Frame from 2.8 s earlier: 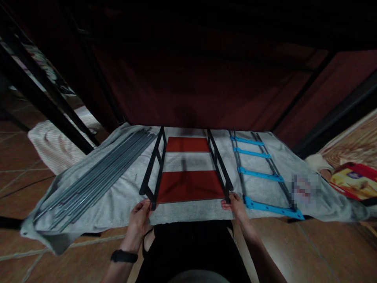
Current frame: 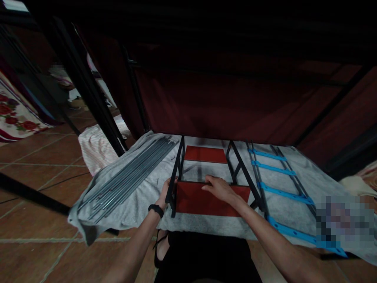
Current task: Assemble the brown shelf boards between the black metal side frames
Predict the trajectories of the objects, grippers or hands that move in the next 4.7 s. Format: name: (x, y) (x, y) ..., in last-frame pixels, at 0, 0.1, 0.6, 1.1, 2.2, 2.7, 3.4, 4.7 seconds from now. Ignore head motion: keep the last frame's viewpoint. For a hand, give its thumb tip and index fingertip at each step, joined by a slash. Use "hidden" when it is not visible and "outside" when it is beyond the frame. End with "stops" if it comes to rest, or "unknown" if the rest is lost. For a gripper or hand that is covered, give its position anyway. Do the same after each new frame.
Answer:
large brown shelf board: (211, 199) (213, 199) (209, 199) (210, 198) (212, 204) (212, 205) (211, 209) (215, 208)
black metal side frame: hidden (179, 171) (181, 167) (183, 162) (182, 168) (182, 168) (178, 173) (178, 174)
right hand: (204, 188)/(206, 186) (203, 187)/(206, 185) (208, 189)/(203, 184) (238, 188)/(230, 177) (258, 189)/(247, 189) (260, 192)/(258, 183) (244, 209)/(239, 202) (246, 212)/(242, 202)

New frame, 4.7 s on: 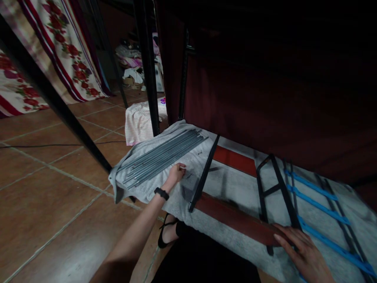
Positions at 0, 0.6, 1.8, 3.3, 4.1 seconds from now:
large brown shelf board: (236, 219) (238, 219) (234, 218) (248, 224) (249, 223)
small metal screw: (184, 168) (194, 188) (195, 190) (195, 190) (199, 190)
left hand: (185, 170)/(187, 169) (193, 185)/(194, 184) (194, 191)/(198, 191) (199, 191)/(195, 189) (199, 192)/(197, 190)
right hand: (279, 242)/(274, 228) (280, 240)/(276, 227) (271, 237)/(268, 220) (229, 208)/(220, 198) (228, 208)/(220, 199)

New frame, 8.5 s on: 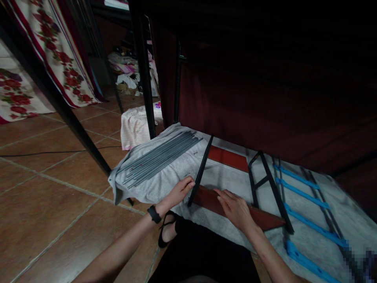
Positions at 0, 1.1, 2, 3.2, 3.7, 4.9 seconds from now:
large brown shelf board: (237, 208) (236, 207) (255, 212) (241, 205) (238, 204) (233, 202)
small metal screw: hidden (187, 171) (307, 251) (294, 219) (293, 215) (292, 219)
left hand: (195, 183)/(193, 189) (188, 165)/(187, 164) (300, 244)/(298, 241) (278, 216)/(284, 208) (279, 217)/(283, 213) (279, 218)/(279, 217)
right hand: (221, 199)/(214, 191) (242, 221)/(234, 204) (324, 256)/(311, 248) (298, 219)/(291, 218) (295, 214)/(286, 223) (295, 220)/(289, 223)

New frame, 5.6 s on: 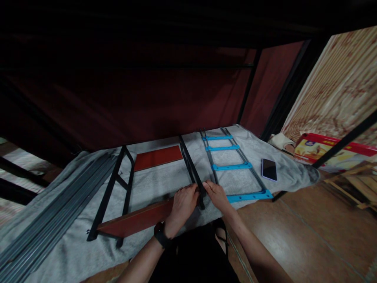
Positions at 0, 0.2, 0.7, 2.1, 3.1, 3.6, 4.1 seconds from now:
large brown shelf board: (148, 217) (148, 217) (149, 217) (151, 216) (165, 212) (157, 216) (157, 216)
black metal side frame: (116, 187) (116, 187) (116, 187) (116, 187) (116, 187) (117, 195) (116, 195)
left hand: (196, 192)/(198, 190) (196, 193)/(198, 191) (196, 193)/(199, 191) (196, 194)/(198, 193) (196, 199)/(199, 194) (72, 229)/(86, 236) (86, 230)/(93, 240)

